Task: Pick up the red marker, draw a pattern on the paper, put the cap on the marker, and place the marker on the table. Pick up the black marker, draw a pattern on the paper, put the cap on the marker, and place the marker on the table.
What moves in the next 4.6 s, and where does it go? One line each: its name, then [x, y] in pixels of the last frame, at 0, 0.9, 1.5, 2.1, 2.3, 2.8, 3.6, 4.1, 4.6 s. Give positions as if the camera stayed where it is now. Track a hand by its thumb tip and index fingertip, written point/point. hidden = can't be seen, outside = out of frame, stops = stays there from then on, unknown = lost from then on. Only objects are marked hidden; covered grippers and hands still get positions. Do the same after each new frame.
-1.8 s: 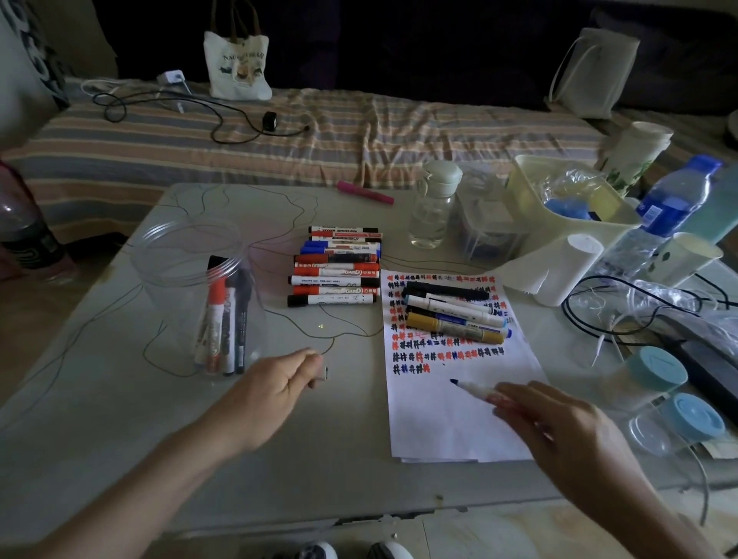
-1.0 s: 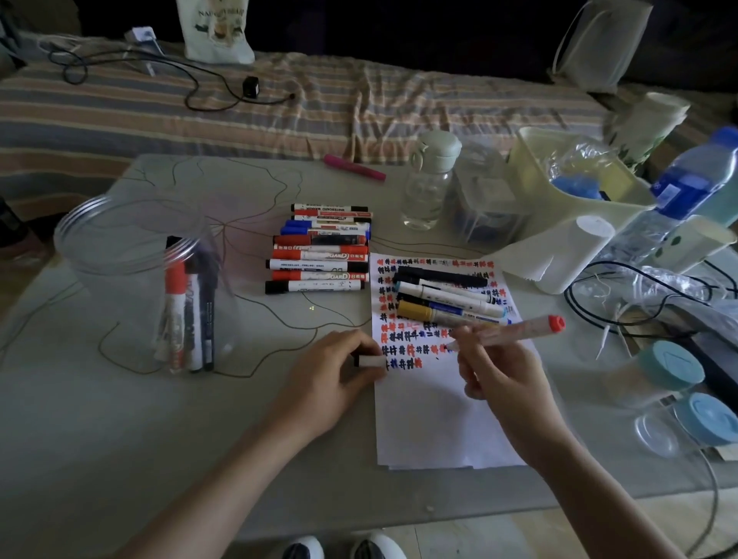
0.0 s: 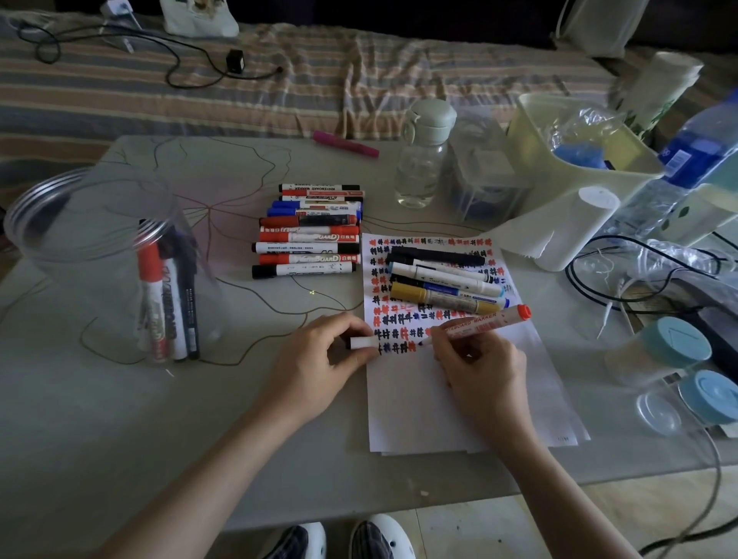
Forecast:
white marker with red end and white cap: [482, 324] [483, 325] [501, 322] [427, 338] [420, 340] [412, 337] [442, 289] [445, 303] [445, 303]
white marker with black cap: [304, 269] [304, 269] [304, 269] [304, 269] [304, 269] [304, 269] [309, 267] [401, 318] [402, 408]
left hand: [376, 350]/[371, 337] [374, 348]/[370, 336] [369, 339]/[377, 326] [366, 340]/[377, 338] [364, 338]/[373, 340] [365, 334]/[374, 331] [298, 287]/[297, 254] [370, 330]/[380, 319] [383, 403]/[387, 391]
right hand: [436, 331]/[440, 351] [439, 329]/[442, 356] [461, 307]/[449, 309] [393, 333]/[390, 349] [382, 337]/[381, 353] [435, 322]/[411, 342] [456, 302]/[458, 284] [453, 320]/[436, 317] [410, 404]/[419, 435]

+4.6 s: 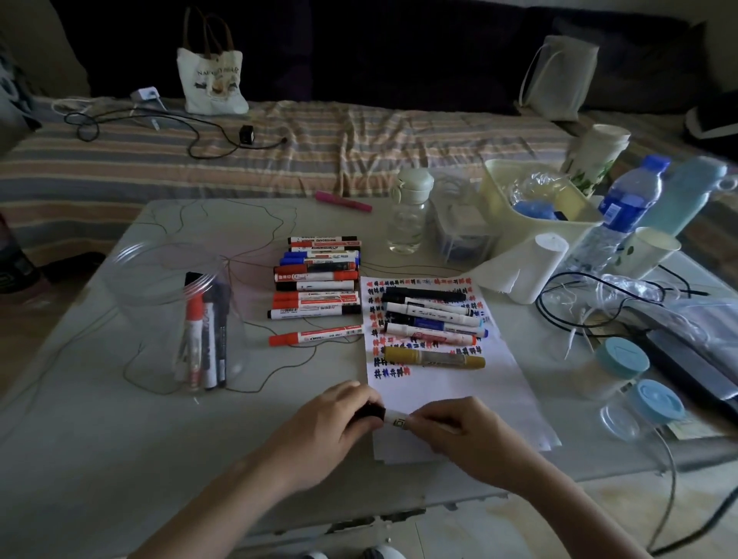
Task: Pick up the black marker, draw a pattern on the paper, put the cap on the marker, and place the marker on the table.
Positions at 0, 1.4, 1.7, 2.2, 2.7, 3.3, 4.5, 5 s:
white marker with black cap: [400, 421] [448, 389] [459, 382] [472, 334] [462, 344] [460, 345] [456, 333] [397, 352]
left hand: [383, 416]/[387, 407] [327, 371]/[330, 391] [365, 380]/[369, 366] [368, 379]/[369, 363] [374, 379]/[373, 361] [373, 379]/[372, 360] [360, 367]/[365, 353] [361, 366]/[369, 357]
right hand: [406, 416]/[415, 442] [442, 389]/[433, 373] [453, 356]/[433, 346] [436, 336]/[429, 357] [426, 353]/[429, 362] [426, 356]/[428, 366] [427, 334]/[422, 343] [384, 349]/[379, 355]

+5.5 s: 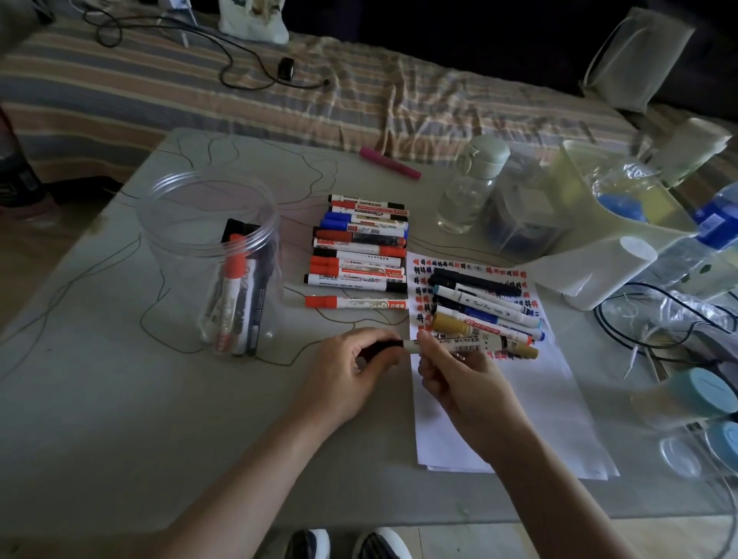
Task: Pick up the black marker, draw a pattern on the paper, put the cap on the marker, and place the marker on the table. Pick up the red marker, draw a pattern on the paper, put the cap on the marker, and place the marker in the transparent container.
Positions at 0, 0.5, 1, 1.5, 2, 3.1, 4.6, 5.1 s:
white marker with black cap: [444, 346] [449, 362] [484, 317] [499, 324] stops
red-capped marker with red label: [355, 303] [355, 303] [367, 303] [466, 381] [468, 412] [463, 423] [526, 348] [524, 349]
left hand: [404, 350]/[407, 341] [414, 368]/[419, 346] [345, 316]/[347, 296] [432, 382]/[444, 372] [436, 416]/[434, 398] [427, 417]/[430, 401] [423, 371]/[419, 353] [425, 371]/[420, 353]
right hand: [419, 335]/[419, 350] [462, 365]/[456, 355] [500, 327]/[500, 309] [518, 355]/[480, 363] [476, 411]/[465, 421] [490, 418]/[471, 449] [483, 350]/[486, 374] [481, 353]/[483, 371]

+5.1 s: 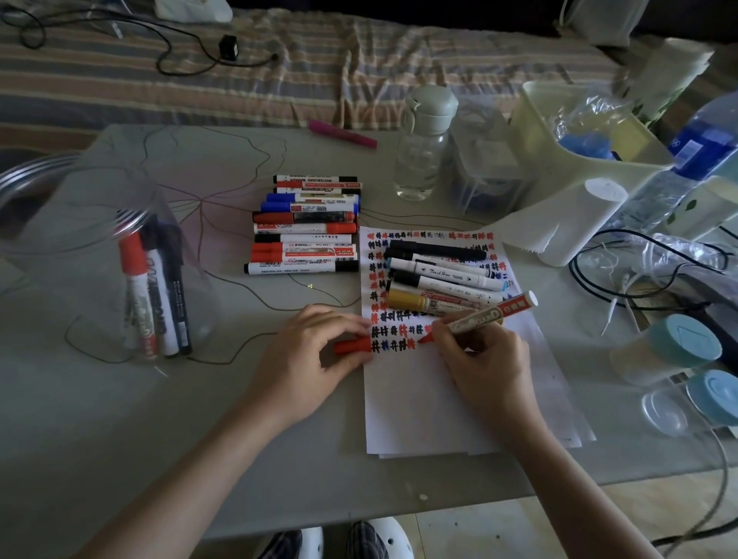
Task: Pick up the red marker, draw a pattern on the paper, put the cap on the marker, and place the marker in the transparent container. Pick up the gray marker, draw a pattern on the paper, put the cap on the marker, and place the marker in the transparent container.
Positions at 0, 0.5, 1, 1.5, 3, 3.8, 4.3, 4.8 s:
red-capped marker with red label: [483, 316] [482, 318] [489, 314] [500, 337] [343, 328] [83, 222] [119, 273] [119, 273]
gray whiteboard marker with black cap: [301, 266] [301, 266] [301, 266] [301, 266] [301, 266] [301, 266] [301, 266] [299, 294]
left hand: [373, 353]/[371, 333] [373, 352]/[371, 330] [373, 350]/[372, 329] [372, 362]/[374, 337] [270, 334]/[263, 295] outside [292, 324]/[304, 295] [276, 341]/[285, 323]
right hand: [437, 325]/[441, 344] [437, 324]/[442, 347] [444, 322]/[448, 343] [475, 329]/[453, 348] [389, 391]/[383, 379] [326, 330]/[303, 329] [359, 292]/[338, 272] [307, 294]/[316, 271]

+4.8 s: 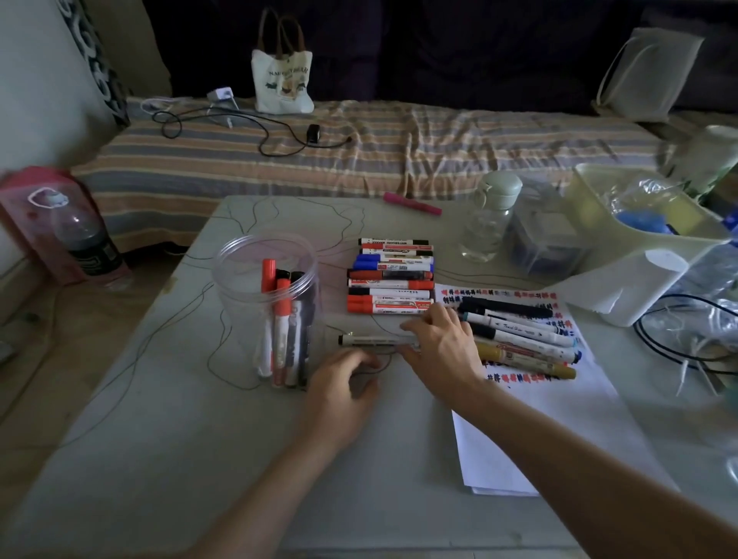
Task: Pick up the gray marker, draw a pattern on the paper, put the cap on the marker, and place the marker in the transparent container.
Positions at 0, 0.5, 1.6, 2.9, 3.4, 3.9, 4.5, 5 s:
gray whiteboard marker with black cap: [386, 340] [547, 406] [599, 384] [575, 368] [577, 369] [575, 369] [584, 365] [585, 403]
left hand: [373, 380]/[382, 365] [438, 410]/[441, 396] [460, 390]/[453, 378] [464, 387]/[453, 372] [465, 387]/[454, 372] [465, 387]/[454, 374] [472, 388]/[466, 376] [476, 399]/[481, 412]
right hand: [396, 340]/[402, 321] [503, 406]/[505, 414] [556, 375]/[549, 376] [529, 376]/[535, 395] [529, 377]/[532, 390] [530, 375]/[536, 395] [537, 371]/[541, 385] [554, 385]/[545, 395]

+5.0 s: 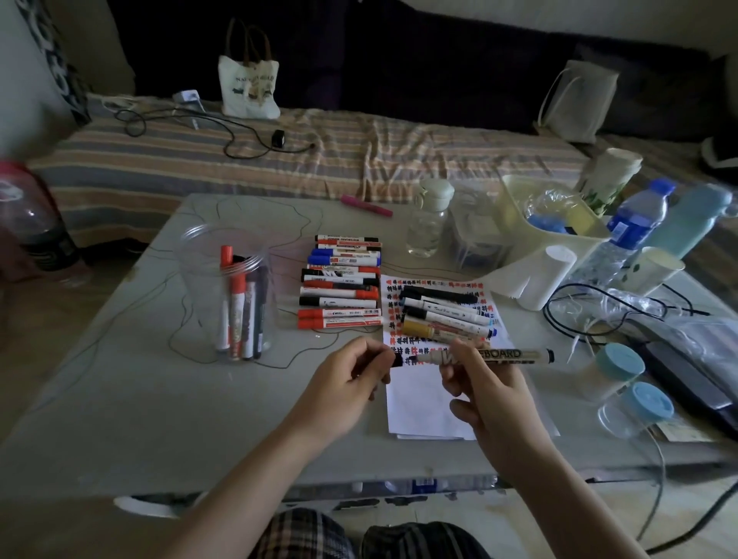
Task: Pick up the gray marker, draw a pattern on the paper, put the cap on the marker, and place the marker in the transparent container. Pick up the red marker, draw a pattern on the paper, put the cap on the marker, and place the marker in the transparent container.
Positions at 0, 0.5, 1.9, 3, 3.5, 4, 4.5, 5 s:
gray whiteboard marker with black cap: [479, 357] [459, 358] [244, 244] [216, 294] stops
white marker with orange-red cap: [339, 323] [339, 323] [339, 323] [337, 329] [390, 359] [455, 368] [540, 356] [492, 338]
left hand: [392, 353]/[397, 364] [393, 357]/[397, 367] [202, 208]/[167, 200] [321, 368]/[321, 365] [336, 356]/[328, 337] [425, 370]/[423, 356] [378, 361]/[371, 384] [396, 359]/[393, 347]
right hand: [450, 340]/[444, 348] [423, 351]/[423, 367] [328, 323]/[333, 313] [354, 349]/[356, 325] [400, 352]/[405, 368] [441, 353]/[430, 369] [507, 347]/[497, 361] [457, 337]/[459, 352]

